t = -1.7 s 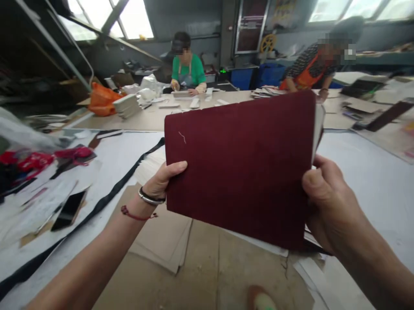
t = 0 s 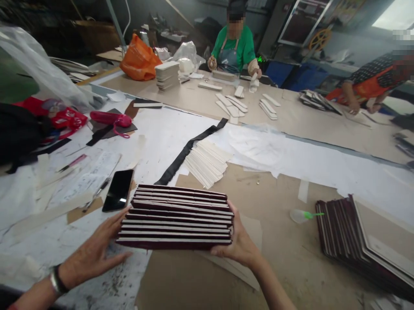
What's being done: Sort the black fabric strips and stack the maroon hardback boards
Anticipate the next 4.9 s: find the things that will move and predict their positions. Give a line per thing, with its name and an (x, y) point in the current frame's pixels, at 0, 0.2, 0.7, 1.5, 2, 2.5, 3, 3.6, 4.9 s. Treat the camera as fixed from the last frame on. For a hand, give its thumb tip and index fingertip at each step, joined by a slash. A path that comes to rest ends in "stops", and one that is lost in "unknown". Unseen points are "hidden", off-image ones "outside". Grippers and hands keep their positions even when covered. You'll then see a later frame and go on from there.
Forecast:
stack of maroon hardback boards: (176, 219) (178, 219) (183, 227) (180, 243) (187, 240) (187, 237) (187, 237) (187, 238) (186, 233)
right hand: (211, 253)/(225, 199) (212, 257)/(227, 199) (210, 270)/(233, 213) (230, 299)/(240, 278) (229, 296)/(241, 266) (228, 289)/(238, 272) (223, 288)/(242, 264) (224, 277)/(231, 262) (215, 265)/(233, 247)

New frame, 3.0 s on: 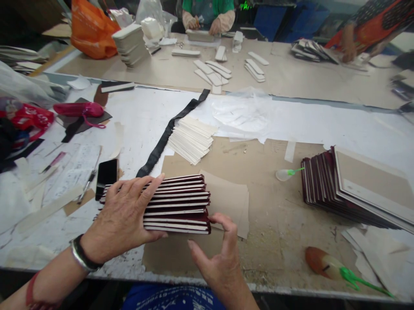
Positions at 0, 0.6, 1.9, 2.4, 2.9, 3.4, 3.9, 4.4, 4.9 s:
stack of maroon hardback boards: (160, 205) (161, 205) (160, 202) (161, 202) (159, 201) (159, 201) (157, 205) (156, 209) (154, 217)
left hand: (163, 224)/(162, 178) (162, 222)/(163, 178) (162, 221)/(163, 177) (159, 217)/(164, 177) (161, 217)/(164, 176) (158, 215)/(163, 176) (157, 216)/(163, 177) (157, 218)/(163, 182) (155, 232)/(163, 194)
right hand: (198, 238)/(212, 218) (200, 231)/(202, 218) (190, 223)/(204, 206) (189, 224)/(211, 193) (189, 222)/(206, 194) (188, 222)/(204, 194) (185, 227)/(207, 186) (187, 229)/(204, 192) (187, 238)/(205, 202)

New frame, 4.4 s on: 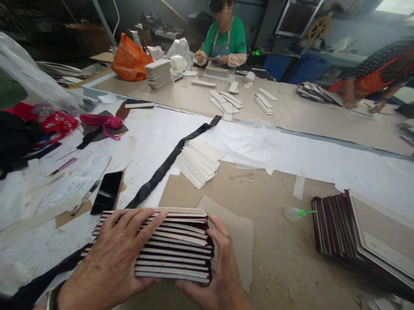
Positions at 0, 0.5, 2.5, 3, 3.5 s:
stack of maroon hardback boards: (154, 245) (149, 256) hidden hidden (142, 193)
left hand: (151, 255)/(166, 214) (146, 272)/(164, 227) unknown
right hand: (184, 276)/(208, 232) (183, 290)/(208, 244) unknown

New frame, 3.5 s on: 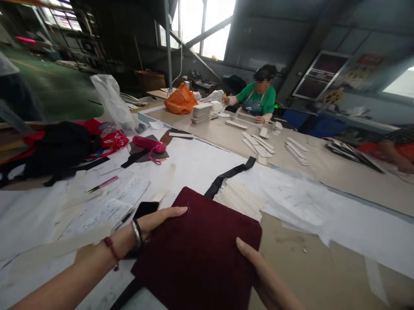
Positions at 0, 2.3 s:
left hand: (187, 211)/(192, 220) outside
right hand: (242, 241)/(237, 230) outside

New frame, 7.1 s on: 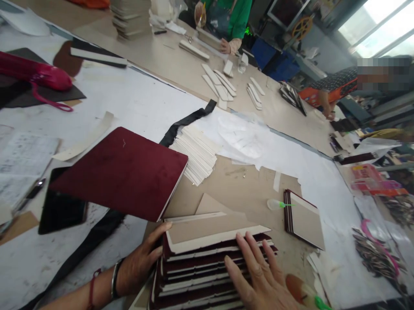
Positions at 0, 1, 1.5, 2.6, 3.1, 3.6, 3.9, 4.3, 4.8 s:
stack of beige-backed maroon boards: (213, 263) (232, 294) (235, 287) (227, 267) (241, 277) (240, 273) (239, 272) (237, 275) (243, 280)
left hand: (160, 258)/(172, 241) outside/(233, 252) outside/(228, 233) (217, 289)/(227, 222) (215, 273)/(222, 217) (216, 275)/(221, 216) (214, 279)/(221, 217) (214, 278)/(225, 220) (212, 283)/(226, 226)
right hand: (236, 285)/(223, 260) outside/(223, 238) (264, 296)/(254, 237) (309, 304)/(305, 285) outside/(295, 294) (282, 308)/(287, 291) outside outside outside/(304, 301)

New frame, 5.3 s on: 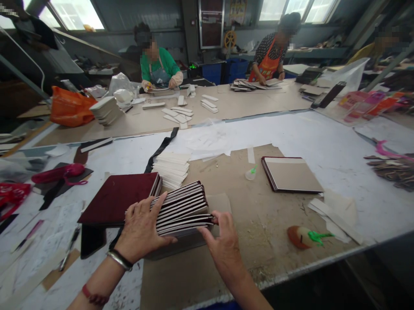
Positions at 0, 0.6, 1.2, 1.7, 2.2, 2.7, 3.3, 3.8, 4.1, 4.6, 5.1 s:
right hand: (204, 224)/(210, 214) (203, 223)/(211, 217) (204, 220)/(212, 204) (202, 221)/(207, 202) (202, 220)/(207, 205) (202, 221)/(210, 196) (201, 221)/(206, 199) (202, 221)/(206, 200) (202, 223)/(208, 198) (198, 226)/(205, 191) (199, 224)/(204, 193)

